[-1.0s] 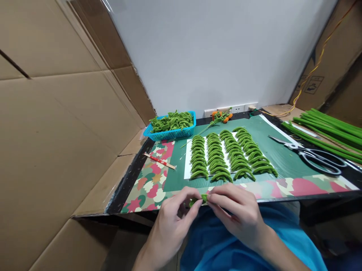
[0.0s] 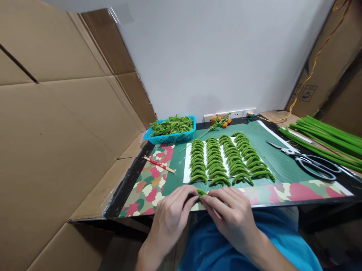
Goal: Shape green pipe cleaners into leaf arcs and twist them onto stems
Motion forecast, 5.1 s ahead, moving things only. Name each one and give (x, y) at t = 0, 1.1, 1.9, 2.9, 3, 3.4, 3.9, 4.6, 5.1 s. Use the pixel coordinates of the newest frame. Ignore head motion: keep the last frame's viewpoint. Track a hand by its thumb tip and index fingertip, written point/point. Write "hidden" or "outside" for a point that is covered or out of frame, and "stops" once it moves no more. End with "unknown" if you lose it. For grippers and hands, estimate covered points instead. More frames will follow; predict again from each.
green pipe-cleaner leaf arc bundle: (201, 194) (200, 189) (201, 186) (202, 185) (202, 184) (203, 183) (202, 184) (198, 180) (198, 180)
left hand: (194, 195)/(198, 197) (196, 191)/(199, 191) (194, 185)/(198, 187) (194, 185)/(198, 186) (195, 186)/(197, 187) (196, 186)/(200, 188) (195, 188)/(196, 190) (196, 188)/(199, 182) (197, 186)/(195, 187)
right hand: (208, 200)/(204, 201) (205, 197)/(204, 200) (206, 196)/(206, 199) (206, 197)/(205, 196) (205, 197)/(205, 196) (205, 197)/(204, 195) (205, 198)/(204, 196) (204, 199)/(203, 197) (250, 183)/(243, 191)

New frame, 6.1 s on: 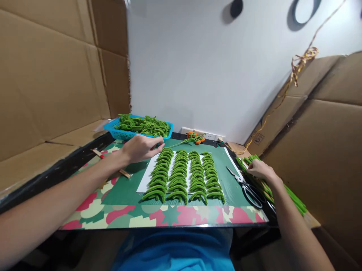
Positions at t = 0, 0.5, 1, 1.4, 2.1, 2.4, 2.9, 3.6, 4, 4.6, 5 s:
long green pipe cleaner: hidden (261, 175) (257, 171) (251, 170) (241, 152) (241, 151) (253, 146) (236, 151) (230, 154) (234, 151) (230, 153)
left hand: (163, 145)/(160, 148) (170, 155)/(166, 157) (166, 153)/(163, 154) (166, 152)/(162, 154) (160, 144)/(155, 147) (160, 147)/(156, 150) stops
right hand: (249, 171)/(251, 173) (241, 160)/(241, 160) (239, 160)/(240, 161) (236, 157)/(236, 162) (232, 151)/(227, 145) (231, 155)/(219, 146) (245, 146)/(241, 138) (227, 149)/(222, 148) (224, 151)/(220, 153) (228, 150)/(220, 149) (228, 156)/(217, 152)

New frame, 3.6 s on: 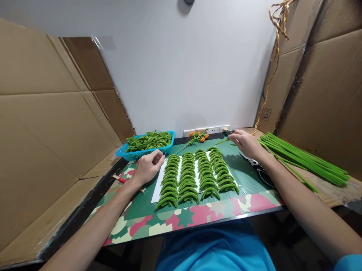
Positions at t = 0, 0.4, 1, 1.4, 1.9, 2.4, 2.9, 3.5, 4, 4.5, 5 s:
long green pipe cleaner: (240, 138) (235, 142) (239, 138) (236, 142) (234, 143) (219, 133) (205, 139) (205, 135) (207, 131) (198, 132) (200, 139)
left hand: (165, 157)/(161, 161) (165, 157)/(161, 160) (164, 157)/(161, 160) (165, 159)/(163, 161) (166, 160)/(163, 163) (176, 148)/(178, 140) (174, 150)/(174, 158) (172, 147)/(174, 148) (177, 149)/(178, 152) (185, 157)/(184, 164) (190, 167)/(188, 174)
right hand: (230, 138)/(226, 139) (227, 142)/(225, 145) (232, 139)/(225, 140) (235, 144)/(222, 145) (235, 144)/(222, 144) (220, 134)/(208, 134) (201, 142)/(201, 144) (205, 139)/(209, 145) (215, 131)/(194, 136) (203, 155)/(197, 153) (196, 151)/(193, 150)

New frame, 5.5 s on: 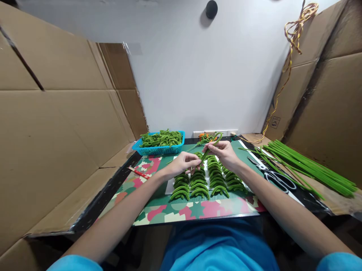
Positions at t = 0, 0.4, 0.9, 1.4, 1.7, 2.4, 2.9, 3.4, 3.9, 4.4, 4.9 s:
long green pipe cleaner: (213, 143) (212, 143) (208, 143) (205, 140) (206, 139) (202, 138) (203, 138) (200, 138) stops
left hand: (203, 162)/(201, 168) (201, 156)/(199, 161) (197, 150)/(194, 156) (194, 148)/(191, 152) (194, 147)/(190, 151) (190, 146)/(188, 148) (192, 146)/(189, 149) (189, 145)/(188, 151) (188, 146)/(187, 151) (188, 147)/(184, 150) (187, 147)/(183, 151)
right hand: (208, 147)/(206, 146) (210, 144)/(208, 143) (212, 139)/(209, 128) (215, 144)/(215, 124) (220, 143)/(216, 125) (219, 145)/(211, 128) (221, 142)/(215, 125) (219, 143)/(212, 127) stops

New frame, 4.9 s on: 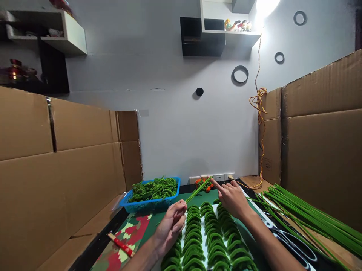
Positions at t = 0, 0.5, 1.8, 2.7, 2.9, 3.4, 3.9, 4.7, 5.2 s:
long green pipe cleaner: (198, 190) (199, 191) (196, 201) (194, 198) (197, 198) (200, 198) (200, 198) stops
left hand: (186, 203)/(183, 207) (186, 202)/(183, 206) (184, 203)/(182, 210) (181, 197)/(178, 204) (185, 197)/(181, 204) (188, 199)/(184, 204) stops
right hand: (220, 190)/(209, 176) (222, 195)/(212, 181) (210, 192)/(208, 190) (209, 199)/(207, 200) (212, 200)/(212, 200) (215, 201)/(216, 201) (217, 199)/(216, 201) (219, 200)/(216, 203) (218, 201)/(215, 205)

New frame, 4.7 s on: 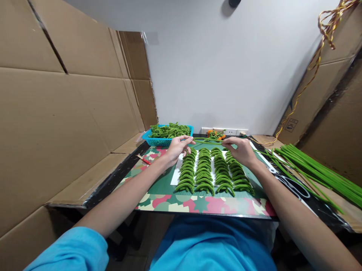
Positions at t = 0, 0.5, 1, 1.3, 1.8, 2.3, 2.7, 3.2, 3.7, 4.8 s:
long green pipe cleaner: (208, 141) (207, 142) (205, 142) (203, 143) (203, 145) stops
right hand: (224, 143)/(221, 145) (224, 144)/(220, 146) (222, 146)/(218, 149) (219, 149)/(214, 152) (213, 151)/(210, 153) (212, 153)/(211, 155) (213, 154)/(211, 157) (214, 152)/(212, 155) (213, 151)/(213, 154) (213, 153)/(211, 157)

